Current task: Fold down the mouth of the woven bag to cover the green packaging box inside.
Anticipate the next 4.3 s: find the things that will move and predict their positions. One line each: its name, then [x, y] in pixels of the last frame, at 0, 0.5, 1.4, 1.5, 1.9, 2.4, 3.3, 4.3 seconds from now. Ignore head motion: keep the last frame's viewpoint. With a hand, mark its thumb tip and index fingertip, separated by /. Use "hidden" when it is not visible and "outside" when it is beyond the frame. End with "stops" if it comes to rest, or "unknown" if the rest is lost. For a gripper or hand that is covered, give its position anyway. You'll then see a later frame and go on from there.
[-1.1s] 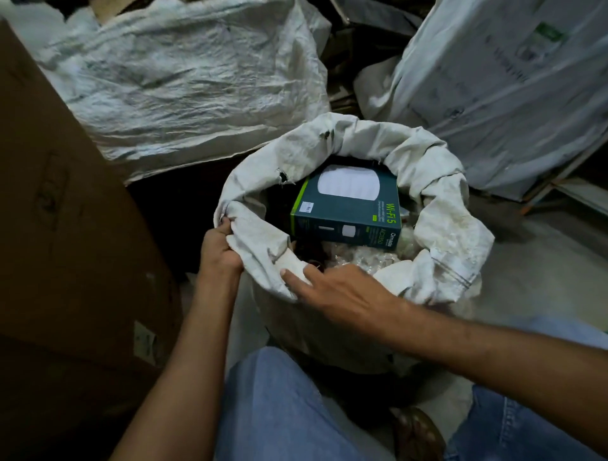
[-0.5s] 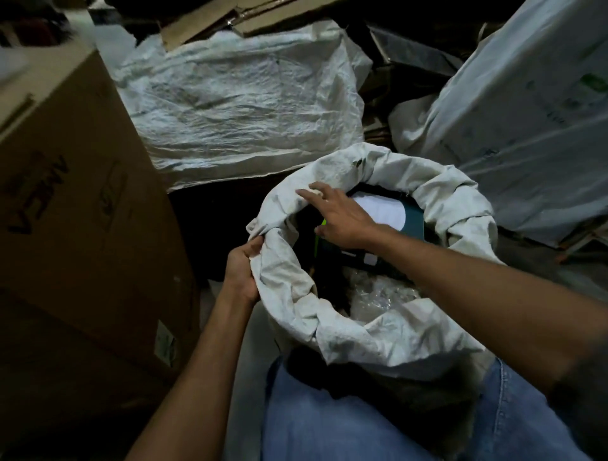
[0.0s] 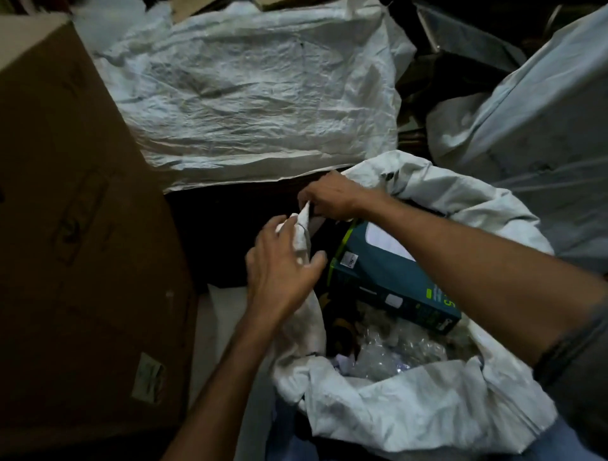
white woven bag with rolled rim: [409, 314] [394, 299] [395, 288] [397, 290] [398, 286] [402, 276] [402, 281] [410, 308]
left hand: [319, 253]/[292, 217] [274, 248]/[281, 252] [332, 225]/[297, 203] [332, 220]/[302, 201] [349, 183]/[340, 172] [386, 172]/[376, 146] [444, 195]/[455, 170] [516, 377]/[503, 357]
right hand: [317, 208]/[306, 210] [325, 220]/[313, 203] [333, 187]/[336, 176] [356, 195]/[357, 178] [364, 167]/[375, 164] [399, 154]/[412, 174] [485, 185]/[488, 189] [497, 293]/[549, 293]

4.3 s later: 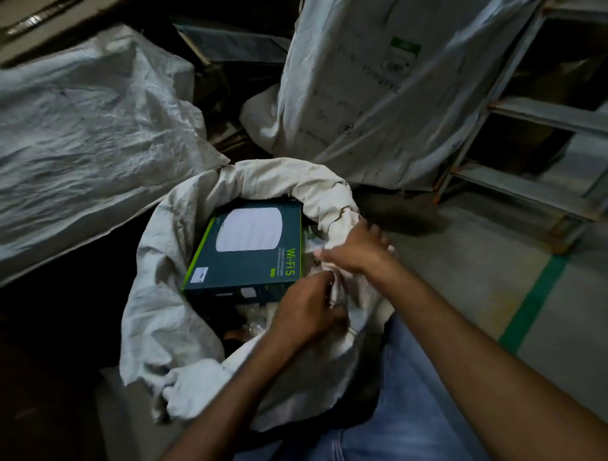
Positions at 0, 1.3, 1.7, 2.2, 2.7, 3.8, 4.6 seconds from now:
white woven bag with rolled rim: [258, 295] [276, 319] [269, 319] [269, 318] [260, 313] [271, 305] [274, 292]
left hand: [345, 307]/[334, 296] [223, 399]/[248, 330] [214, 377]/[217, 355] [170, 365]/[210, 329] [158, 381]/[160, 353] [169, 247]/[170, 217] [149, 230]/[147, 205]
right hand: [319, 248]/[359, 228] [356, 331]/[341, 318] [255, 403]/[246, 345] [255, 400]/[243, 383] [260, 423]/[236, 386] [336, 237]/[337, 215] [358, 191]/[353, 177]

